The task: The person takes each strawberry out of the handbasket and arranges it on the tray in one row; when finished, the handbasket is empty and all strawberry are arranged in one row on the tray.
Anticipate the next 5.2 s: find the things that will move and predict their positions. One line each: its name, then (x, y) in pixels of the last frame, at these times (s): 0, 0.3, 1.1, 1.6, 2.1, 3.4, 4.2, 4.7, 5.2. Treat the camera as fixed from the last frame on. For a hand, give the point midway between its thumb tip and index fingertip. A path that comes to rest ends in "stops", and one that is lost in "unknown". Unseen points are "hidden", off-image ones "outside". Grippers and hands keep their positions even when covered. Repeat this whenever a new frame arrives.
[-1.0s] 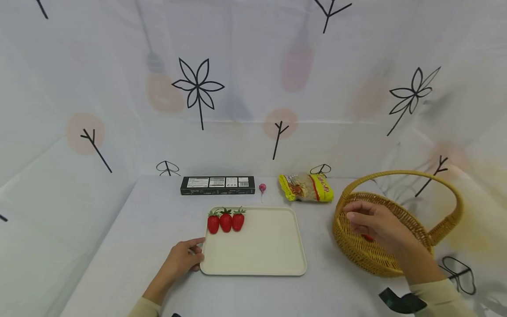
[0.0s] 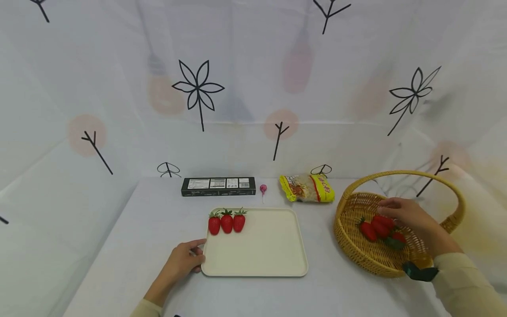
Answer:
red strawberry: (385, 221) (385, 221) (385, 221) (383, 220) (381, 220) (383, 208) (388, 212) (383, 209) (361, 205)

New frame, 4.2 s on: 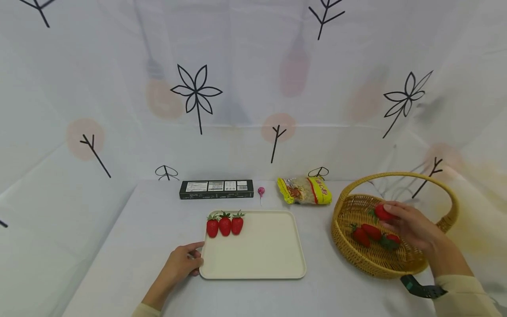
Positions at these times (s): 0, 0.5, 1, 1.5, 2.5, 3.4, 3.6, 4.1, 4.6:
red strawberry: (383, 212) (378, 209) (357, 205) (329, 198) (295, 195) (268, 209) (260, 215) (251, 223) (249, 224)
right hand: (393, 209) (387, 204) (362, 197) (336, 189) (305, 188) (278, 203) (269, 209) (259, 218) (258, 220)

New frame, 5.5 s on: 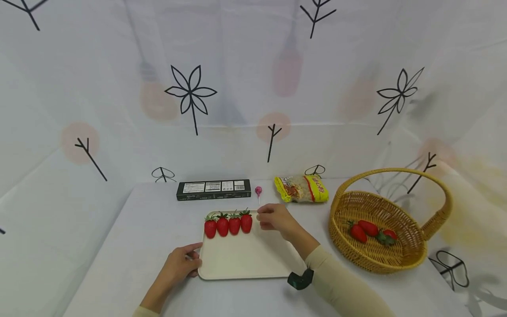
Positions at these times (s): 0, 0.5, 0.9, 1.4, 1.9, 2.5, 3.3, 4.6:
right hand: (264, 215) (292, 213) (329, 203) (382, 193) (385, 185) (379, 192) (380, 217) (378, 226)

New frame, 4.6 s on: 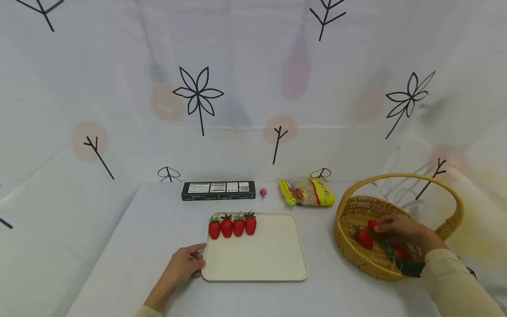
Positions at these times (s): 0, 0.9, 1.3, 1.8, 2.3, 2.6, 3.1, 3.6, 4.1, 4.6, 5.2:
red strawberry: (375, 227) (381, 212) (378, 216) (354, 220) (324, 213) (316, 207) (313, 205) (309, 203) (298, 201) (281, 210) (266, 222)
right hand: (384, 231) (388, 209) (384, 213) (356, 215) (329, 207) (319, 200) (315, 196) (312, 195) (304, 194) (290, 204) (275, 216)

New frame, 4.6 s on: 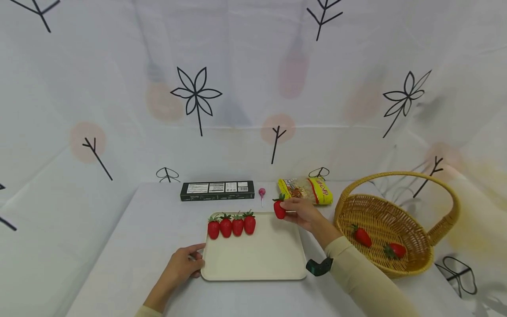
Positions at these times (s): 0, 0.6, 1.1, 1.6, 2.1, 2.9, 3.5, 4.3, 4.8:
red strawberry: (280, 210) (265, 222) (261, 224) stops
right hand: (288, 203) (274, 216) (270, 219) (270, 220) (272, 221) (274, 220) (317, 221) (379, 202) (372, 203)

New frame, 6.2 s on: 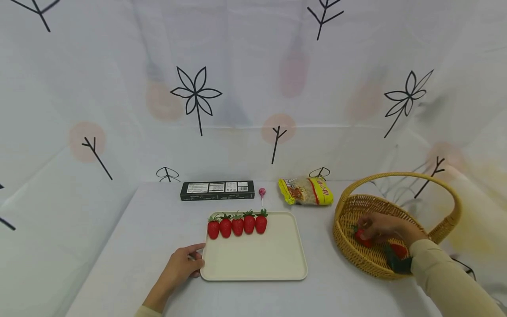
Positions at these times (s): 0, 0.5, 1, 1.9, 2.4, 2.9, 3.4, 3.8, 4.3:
red strawberry: (364, 237) (362, 232) (363, 214) (373, 213) (351, 210) (328, 204) (311, 201) (298, 201) (282, 214)
right hand: (368, 234) (367, 231) (370, 210) (383, 211) (359, 203) (334, 198) (317, 196) (305, 196) (290, 210)

